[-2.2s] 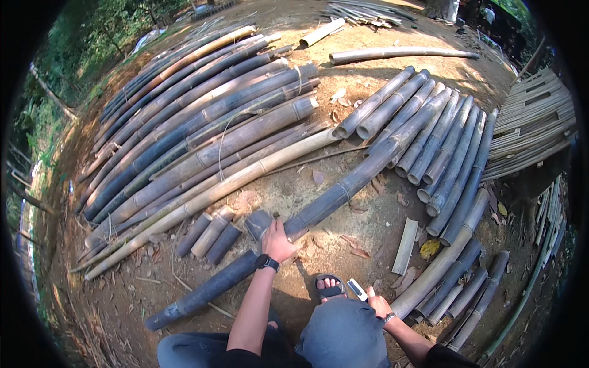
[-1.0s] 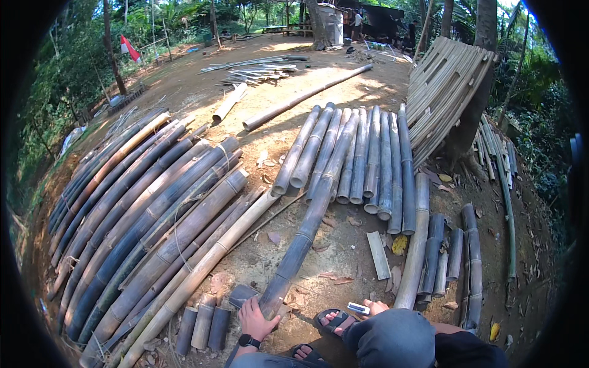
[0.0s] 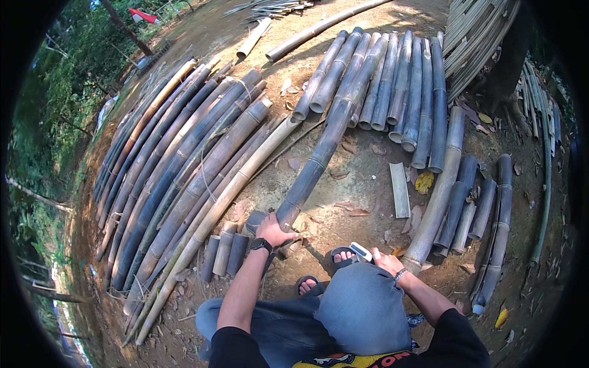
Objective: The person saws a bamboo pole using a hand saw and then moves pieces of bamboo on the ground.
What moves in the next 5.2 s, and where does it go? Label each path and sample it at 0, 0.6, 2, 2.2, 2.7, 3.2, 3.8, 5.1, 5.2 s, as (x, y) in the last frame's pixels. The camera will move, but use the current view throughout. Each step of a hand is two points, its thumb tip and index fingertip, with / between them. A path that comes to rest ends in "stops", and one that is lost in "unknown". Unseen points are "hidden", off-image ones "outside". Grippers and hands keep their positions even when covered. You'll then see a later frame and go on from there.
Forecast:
hand saw with white and black handle: (357, 248) (334, 233) (368, 212) (362, 212) (336, 234) (338, 230) (348, 240) (341, 230) (322, 218)
left hand: (295, 235)/(271, 215) (294, 227)/(276, 219) (288, 222)/(270, 207) (282, 219)/(272, 211) (294, 223)/(277, 213) stops
right hand: (370, 263)/(375, 254) (346, 249)/(354, 241) (375, 237)/(383, 229) (370, 238)/(379, 230) (350, 251)/(359, 243) (352, 245)/(362, 236) (354, 247)/(363, 240) (355, 247)/(361, 235) (343, 239)/(350, 229)

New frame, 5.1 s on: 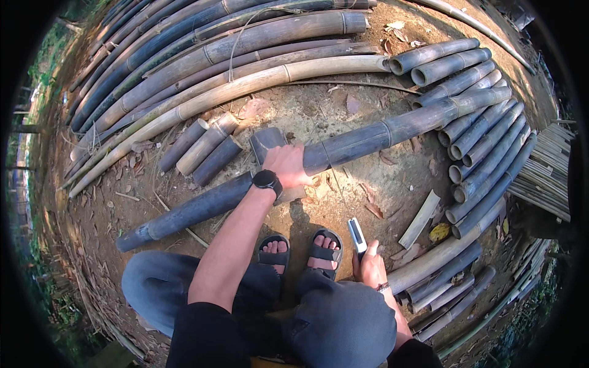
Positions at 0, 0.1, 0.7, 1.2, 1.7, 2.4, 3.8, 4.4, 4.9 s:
hand saw with white and black handle: (352, 219) (342, 190) (353, 226) (389, 218) (367, 217) (336, 169) (330, 173) stops
long dark bamboo pole: (345, 148) (348, 147) (345, 138) (350, 132) (339, 140) (345, 138) (342, 146) stops
left hand: (310, 181)/(298, 156) (309, 181)/(297, 155) (302, 170)/(293, 147) (304, 162)/(297, 135) (295, 170)/(295, 152) (315, 161)/(297, 149) (313, 155)/(298, 156) stops
right hand: (353, 248)/(367, 241) (347, 230)/(361, 225) (356, 262)/(371, 254) (375, 255)/(389, 252) (362, 252)/(377, 245) (338, 201)/(348, 194) stops

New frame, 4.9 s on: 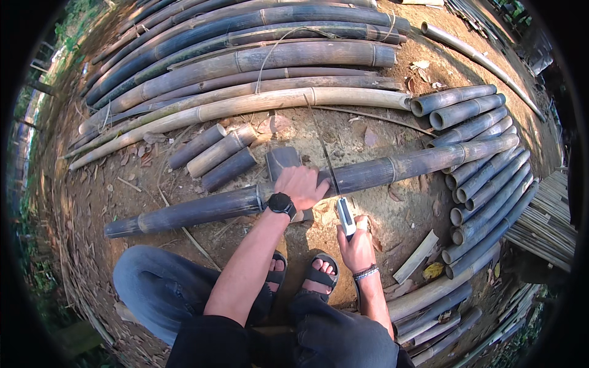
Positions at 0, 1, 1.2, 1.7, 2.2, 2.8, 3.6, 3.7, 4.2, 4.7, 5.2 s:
hand saw with white and black handle: (340, 197) (340, 191) (341, 194) (336, 184) (339, 187) (337, 183) (340, 183) (337, 182) (372, 208) (386, 233) (343, 208)
left hand: (327, 181)/(310, 181) (327, 181)/(310, 183) (327, 180)/(310, 183) (326, 179)/(309, 183) (326, 176)/(310, 184) (322, 173)/(310, 184) (322, 175)/(313, 185) (321, 174)/(312, 184) (326, 179)/(312, 178) (328, 200)/(313, 176) (321, 198)/(308, 182)
right hand: (340, 227)/(353, 223) (339, 221)/(352, 216) (340, 223)/(351, 219) (338, 218)/(352, 212) (340, 220)/(351, 218) (340, 218)/(351, 214) (338, 218)/(351, 214) (337, 216)/(350, 213) (363, 240)/(374, 239) (372, 266)/(381, 256) (344, 243)/(357, 232)

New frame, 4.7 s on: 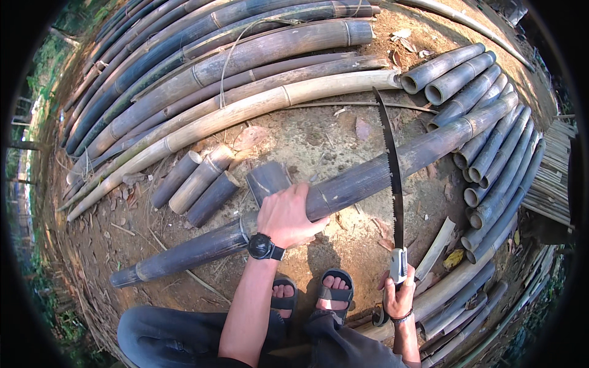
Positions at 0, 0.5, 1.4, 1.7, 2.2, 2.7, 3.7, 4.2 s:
hand saw with white and black handle: (399, 237) (344, 220) (339, 213) (337, 208) (342, 216) (339, 205) (343, 211) (341, 207)
left hand: (325, 217)/(303, 191) (316, 215)/(298, 199) (319, 215)/(299, 198) (308, 213)/(300, 201) (321, 215)/(299, 199) (318, 215)/(300, 201) (319, 215)/(301, 199) (314, 213)/(302, 198)
right hand: (387, 276)/(396, 264) (353, 260)/(366, 244) (346, 252)/(360, 241) (346, 249)/(358, 239) (348, 251)/(361, 241) (347, 245)/(360, 235) stops

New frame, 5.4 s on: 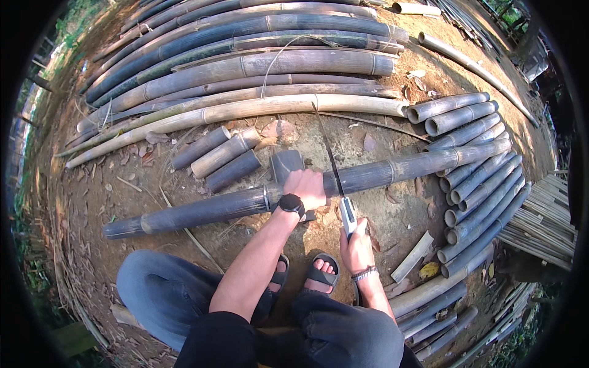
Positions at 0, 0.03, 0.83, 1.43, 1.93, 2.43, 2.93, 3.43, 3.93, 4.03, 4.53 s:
hand saw with white and black handle: (343, 197) (341, 190) (343, 205) (340, 201) (345, 198) (339, 183) (340, 192) (340, 200) (337, 185) (338, 194) (348, 206)
right hand: (343, 228)/(356, 223) (342, 223)/(355, 217) (344, 232)/(357, 225) (345, 230)/(357, 224) (344, 229)/(357, 222) (342, 222)/(355, 216) (341, 223)/(353, 217) (343, 232)/(355, 224) (341, 223)/(354, 215) (344, 228)/(355, 220) (349, 242)/(363, 232)

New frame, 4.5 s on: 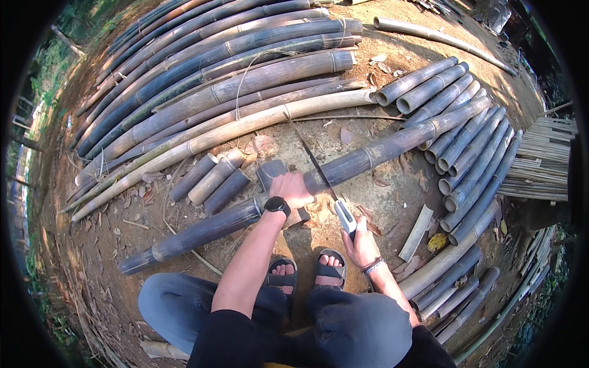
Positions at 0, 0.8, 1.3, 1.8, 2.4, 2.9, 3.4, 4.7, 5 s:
hand saw with white and black handle: (336, 200) (392, 207) (331, 199) (333, 202) (335, 213) (416, 214) (404, 222) (461, 242) (461, 242)
long dark bamboo pole: (341, 168) (338, 177) (337, 177) (338, 177) (340, 178) (416, 140) stops
shorter dark bamboo section: hidden hidden hidden hidden hidden (226, 213) (218, 205) hidden (522, 36)
left hand: (313, 198)/(297, 185) (317, 201)/(297, 186) (314, 201)/(298, 188) (310, 200)/(297, 188) (311, 202)/(297, 188) (272, 218)/(261, 181) (232, 220)/(221, 197) unknown
right hand: (345, 232)/(356, 221) (382, 242)/(389, 235) (341, 235)/(348, 221) (340, 235)/(351, 226) (345, 247)/(354, 235) (396, 235)/(409, 231) (382, 241)/(395, 236) (336, 110)/(377, 83) (376, 102)/(407, 88)

